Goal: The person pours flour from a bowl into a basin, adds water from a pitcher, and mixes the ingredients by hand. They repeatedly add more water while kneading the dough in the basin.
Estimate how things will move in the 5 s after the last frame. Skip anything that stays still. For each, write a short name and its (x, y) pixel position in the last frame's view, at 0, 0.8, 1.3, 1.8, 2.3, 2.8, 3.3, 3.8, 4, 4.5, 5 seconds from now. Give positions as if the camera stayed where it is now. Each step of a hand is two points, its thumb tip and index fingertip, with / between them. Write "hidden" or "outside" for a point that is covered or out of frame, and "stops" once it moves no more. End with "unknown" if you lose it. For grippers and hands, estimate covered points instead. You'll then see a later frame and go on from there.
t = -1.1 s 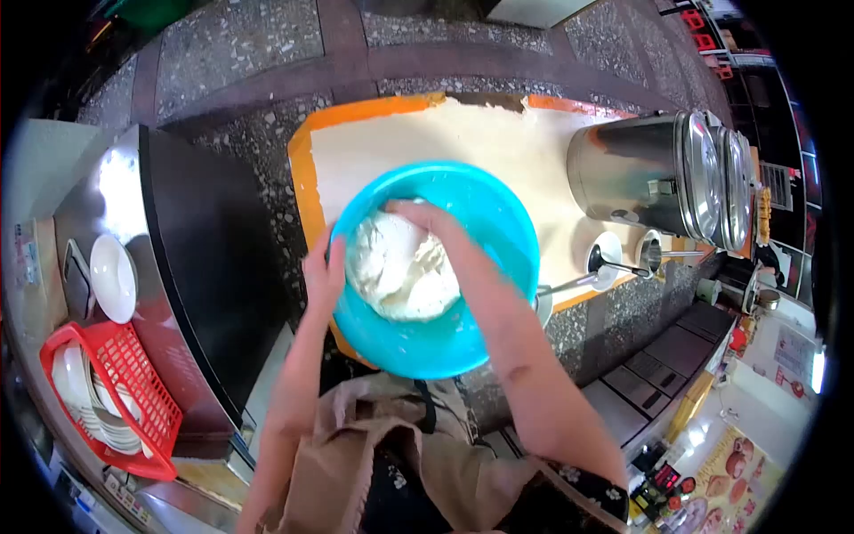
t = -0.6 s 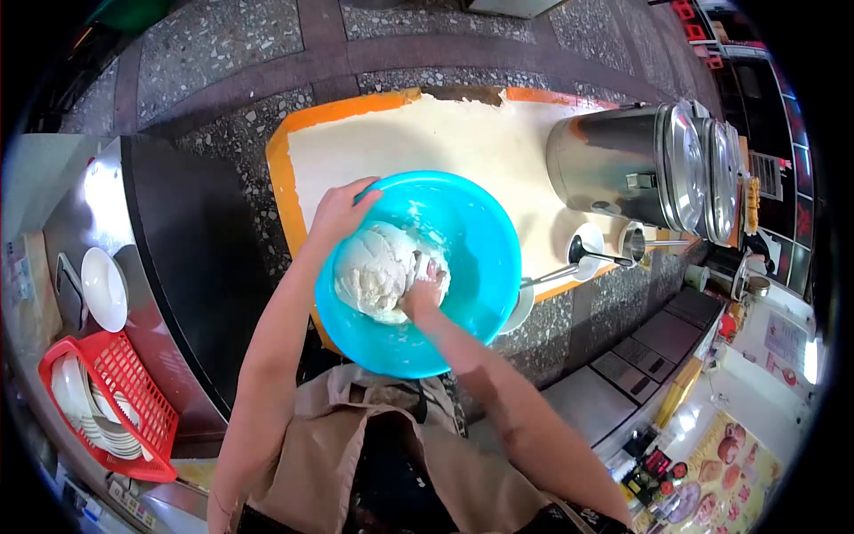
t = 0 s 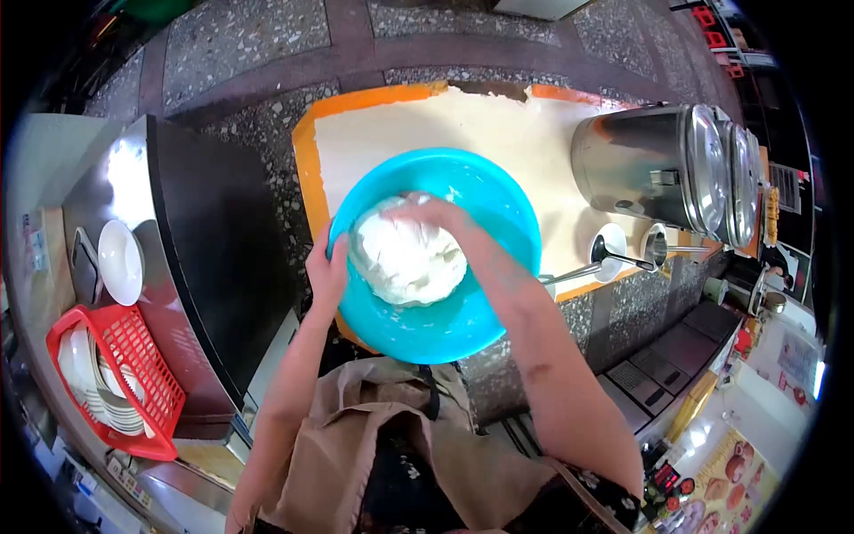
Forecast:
turquoise plastic basin: (435, 255) (447, 263) (451, 255) (452, 252) (442, 260) (451, 252) (439, 244) (454, 239) stops
lump of white dough: (407, 254) (413, 262) (423, 286) (417, 242) (410, 259) (420, 256) (407, 249) (425, 247) (429, 239) (437, 240) (441, 235)
left hand: (344, 234)/(338, 218) (353, 229)/(351, 216) (365, 221)/(359, 207) (405, 156)/(401, 141) (369, 191)/(366, 179) (422, 156)/(422, 146) (345, 222)/(343, 213) (399, 160)/(391, 151) (380, 173)/(374, 164) (372, 187)/(367, 177) (370, 188)/(365, 178)
right hand: (384, 212)/(390, 202) (438, 241)/(446, 237) (432, 284)/(433, 281) (427, 255)/(437, 245) (402, 220)/(411, 218) (415, 281)/(427, 260) (387, 194)/(392, 194) (439, 247)/(445, 233) (455, 238)/(458, 235) (421, 243)/(423, 217) (422, 233)/(435, 200)

